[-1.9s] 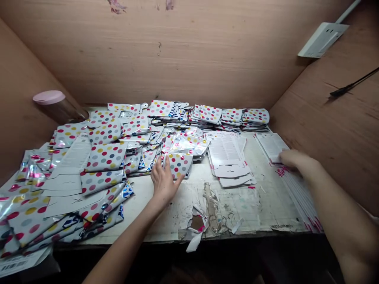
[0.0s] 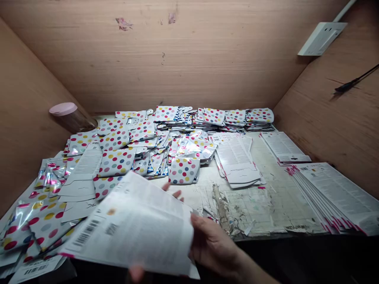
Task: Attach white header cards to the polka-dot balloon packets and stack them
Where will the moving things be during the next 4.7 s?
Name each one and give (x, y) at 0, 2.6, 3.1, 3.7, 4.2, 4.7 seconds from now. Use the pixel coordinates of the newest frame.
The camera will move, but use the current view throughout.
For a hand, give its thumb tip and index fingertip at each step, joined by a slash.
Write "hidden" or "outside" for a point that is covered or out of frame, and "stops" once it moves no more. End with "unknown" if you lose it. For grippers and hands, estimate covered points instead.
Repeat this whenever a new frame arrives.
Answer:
white printed card sleeve: (139, 225) (197, 195) (194, 193) (191, 196) (191, 198) (193, 202)
left hand: (155, 254)/(165, 187) (188, 200)/(172, 183) (212, 249)/(208, 204) (206, 245)/(202, 208) (204, 243)/(202, 209) (203, 245)/(203, 216)

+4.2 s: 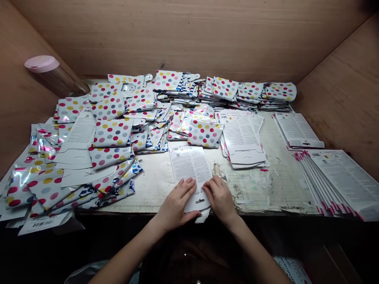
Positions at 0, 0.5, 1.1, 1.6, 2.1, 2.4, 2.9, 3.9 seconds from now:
white printed card sleeve: (191, 175) (193, 179) (188, 170) (199, 183) (307, 126) stops
polka-dot balloon packet: (205, 133) (205, 133) (205, 133) (205, 133) (205, 133) (205, 133) (205, 133) (196, 115)
left hand: (200, 215)/(201, 185) (199, 216)/(201, 192) (183, 188)/(172, 182) (165, 174)/(171, 197) (203, 181)/(199, 180) (217, 184)/(215, 182) (228, 171)/(218, 160) (194, 134)/(199, 122)
right hand: (207, 186)/(205, 189) (236, 221)/(228, 224) (203, 188)/(201, 187) (223, 200)/(217, 186) (301, 139)/(301, 136) (245, 156)/(239, 137) (242, 146)/(260, 141) unknown

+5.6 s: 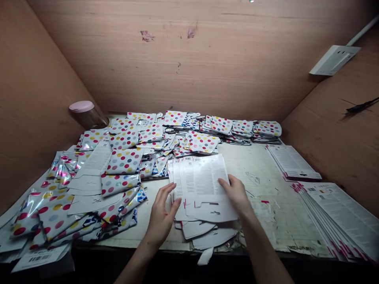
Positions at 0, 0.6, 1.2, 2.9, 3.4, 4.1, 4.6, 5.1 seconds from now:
white printed card sleeve: (204, 188) (174, 198) (138, 210) (186, 196) (197, 191) (198, 191) (198, 195) (196, 195)
left hand: (179, 198)/(178, 186) (175, 209)/(172, 194) (100, 241)/(151, 176) (171, 191)/(193, 183) (195, 221)/(200, 201) (196, 236)/(198, 205) stops
right hand: (218, 180)/(219, 180) (208, 217)/(203, 211) (203, 224)/(190, 230) unknown

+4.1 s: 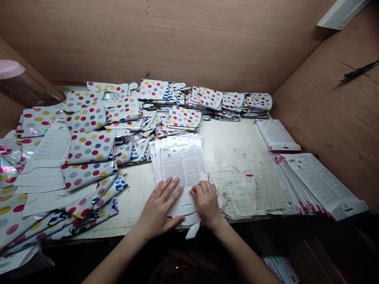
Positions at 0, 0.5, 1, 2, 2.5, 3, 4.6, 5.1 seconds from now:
left hand: (183, 215)/(184, 187) (182, 216)/(184, 187) (183, 217)/(183, 187) (181, 217)/(184, 191) (172, 193)/(169, 191) (169, 198)/(170, 202) unknown
right hand: (192, 189)/(193, 193) (195, 193)/(193, 193) (193, 191)/(193, 195) (203, 246)/(206, 248) (197, 192)/(192, 189) (196, 204)/(184, 194) unknown

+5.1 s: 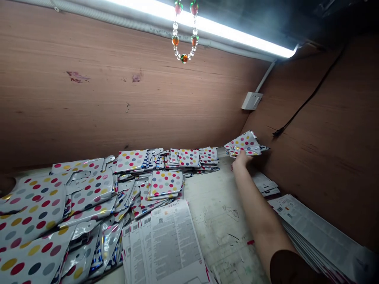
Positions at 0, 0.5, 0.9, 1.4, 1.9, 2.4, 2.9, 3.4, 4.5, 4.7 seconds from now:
white printed card sleeve: (176, 243) (176, 243) (175, 252) (165, 266) outside outside outside outside outside outside
polka-dot balloon packet: hidden hidden (203, 195) (203, 195) (203, 195) (202, 192) outside outside hidden hidden

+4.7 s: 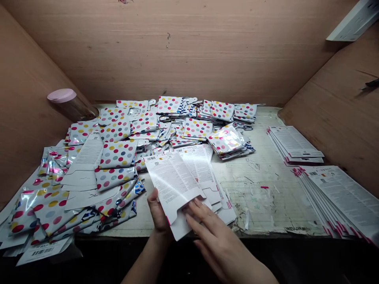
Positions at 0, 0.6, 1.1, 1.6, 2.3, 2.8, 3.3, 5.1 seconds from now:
white printed card sleeve: (175, 189) (190, 187) (190, 187) (192, 187) (190, 185) (190, 182) (192, 182) (298, 141)
left hand: (161, 187)/(185, 176) (199, 232)/(198, 199) (198, 226)/(198, 199) (198, 225)/(197, 199) (188, 222)/(192, 215) (182, 204)/(170, 197) (182, 212)/(187, 214) (183, 186)/(165, 174)
right hand: (199, 231)/(184, 211) (210, 197)/(205, 196) (207, 199)/(205, 199) (206, 197)/(206, 200) (224, 232)/(213, 219) (202, 204)/(196, 201) (200, 206)/(195, 205) (303, 143)/(307, 139)

